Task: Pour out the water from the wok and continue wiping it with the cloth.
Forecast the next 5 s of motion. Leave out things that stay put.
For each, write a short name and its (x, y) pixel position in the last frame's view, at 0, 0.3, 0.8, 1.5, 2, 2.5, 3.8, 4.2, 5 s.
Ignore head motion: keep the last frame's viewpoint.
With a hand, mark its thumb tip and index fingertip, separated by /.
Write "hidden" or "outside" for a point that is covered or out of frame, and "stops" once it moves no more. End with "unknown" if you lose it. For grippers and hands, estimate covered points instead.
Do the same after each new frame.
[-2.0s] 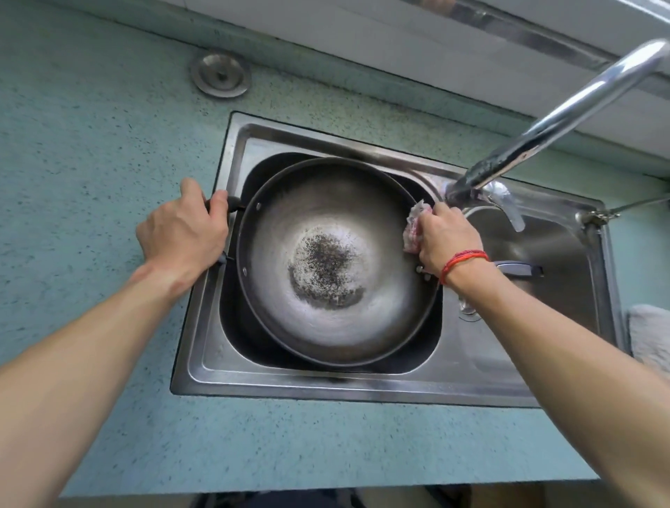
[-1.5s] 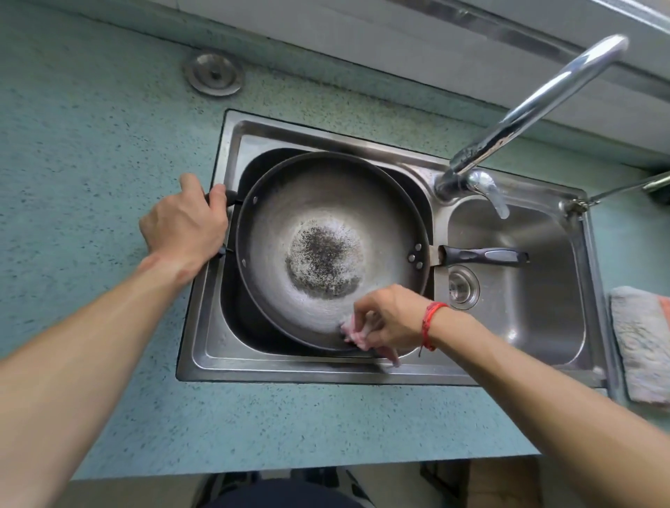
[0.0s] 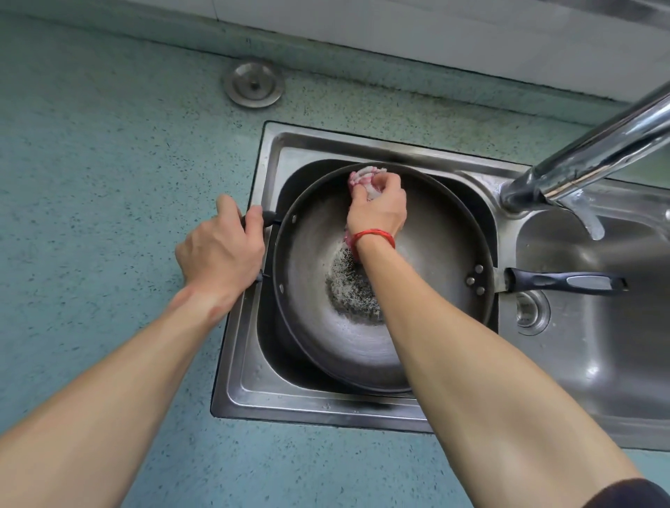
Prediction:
white dishcloth with pink stripes: (366, 181) (294, 246) (411, 356) (429, 318) (438, 315) (439, 301) (612, 221) (538, 222) (496, 268)
left hand: (251, 202)/(233, 222) (252, 202)/(232, 221) (250, 199)/(231, 220) (252, 199)/(232, 219) (245, 208)/(224, 230) (319, 227)/(299, 253) unknown
right hand: (361, 184)/(369, 180) (293, 240)/(289, 246) (415, 364)/(413, 361) (431, 319)/(430, 297) (445, 302)/(441, 294) (460, 263)/(450, 272) outside outside (595, 185)/(538, 202)

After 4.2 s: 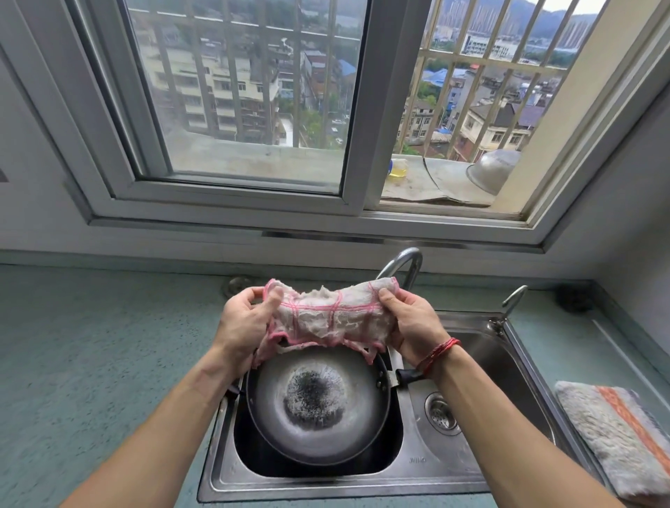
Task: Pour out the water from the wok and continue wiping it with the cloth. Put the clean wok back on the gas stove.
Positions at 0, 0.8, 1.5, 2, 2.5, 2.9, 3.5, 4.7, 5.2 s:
white dishcloth with pink stripes: (327, 317) (318, 333) (304, 332) (270, 344) (233, 350) (210, 324) stops
left hand: (284, 291)/(284, 295) (306, 310)/(297, 308) (280, 341)/(288, 328) (253, 331)/(255, 328) (215, 341)/(216, 325) (195, 315)/(195, 301) (198, 317)/(190, 303) (233, 368)/(214, 356) (240, 358)/(226, 365)
right hand: (376, 293)/(365, 291) (333, 305)/(319, 311) (302, 346)/(293, 326) (283, 346)/(269, 327) (243, 346)/(244, 332) (221, 320)/(223, 308) (235, 313)/(243, 304) (425, 375)/(445, 386) (417, 363)/(422, 371)

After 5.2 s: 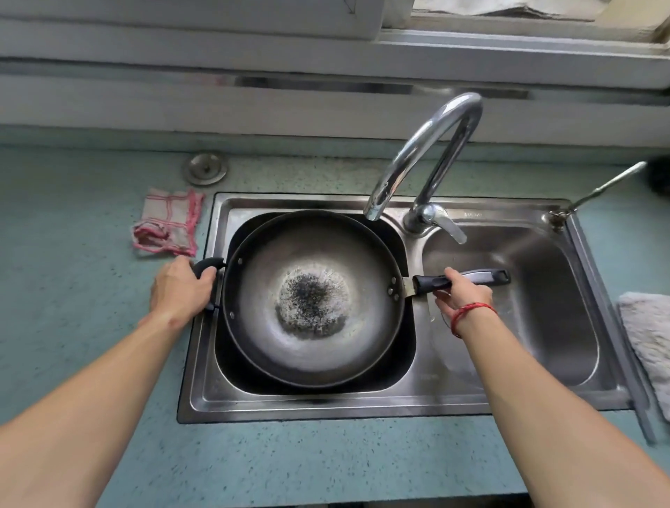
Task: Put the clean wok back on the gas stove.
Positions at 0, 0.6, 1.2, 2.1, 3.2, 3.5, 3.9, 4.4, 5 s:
dark metal wok with black handles: (313, 299) (311, 299) (298, 325) (269, 375) outside outside hidden hidden hidden
left hand: (211, 266)/(195, 275) (196, 270)/(194, 275) (138, 293)/(149, 308) (60, 351)/(87, 369) outside unknown
right hand: (442, 270)/(447, 278) (447, 267)/(454, 275) (465, 268)/(475, 281) (454, 301)/(466, 306) (273, 411)/(295, 408) outside outside unknown

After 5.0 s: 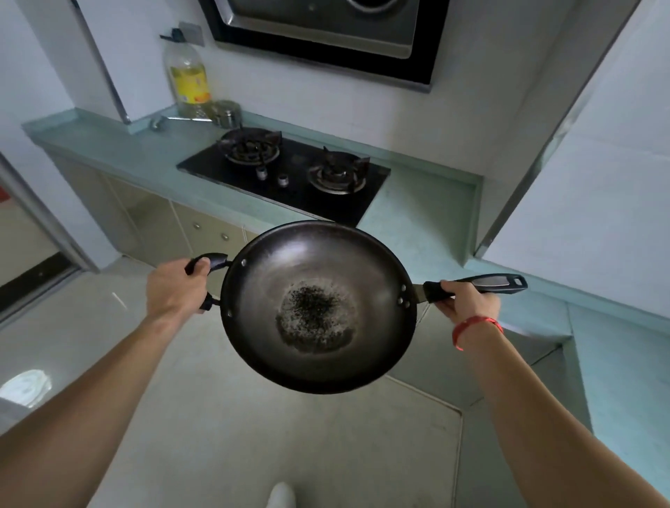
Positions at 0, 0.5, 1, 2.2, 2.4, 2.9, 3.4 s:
dark metal wok with black handles: (318, 306) (285, 236) (296, 184) (337, 145) stops
left hand: (204, 257)/(216, 272) (194, 196)/(202, 206) (230, 145)/(230, 161) (294, 118)/(293, 121) (295, 119)/(295, 124) (295, 121)/(294, 129) (294, 120)/(291, 128)
right hand: (441, 288)/(449, 289) (384, 225)/(389, 226) (384, 181)/(388, 182) (396, 151)/(400, 154) (395, 153)/(399, 154) (390, 153)/(392, 156) (390, 153)/(387, 154)

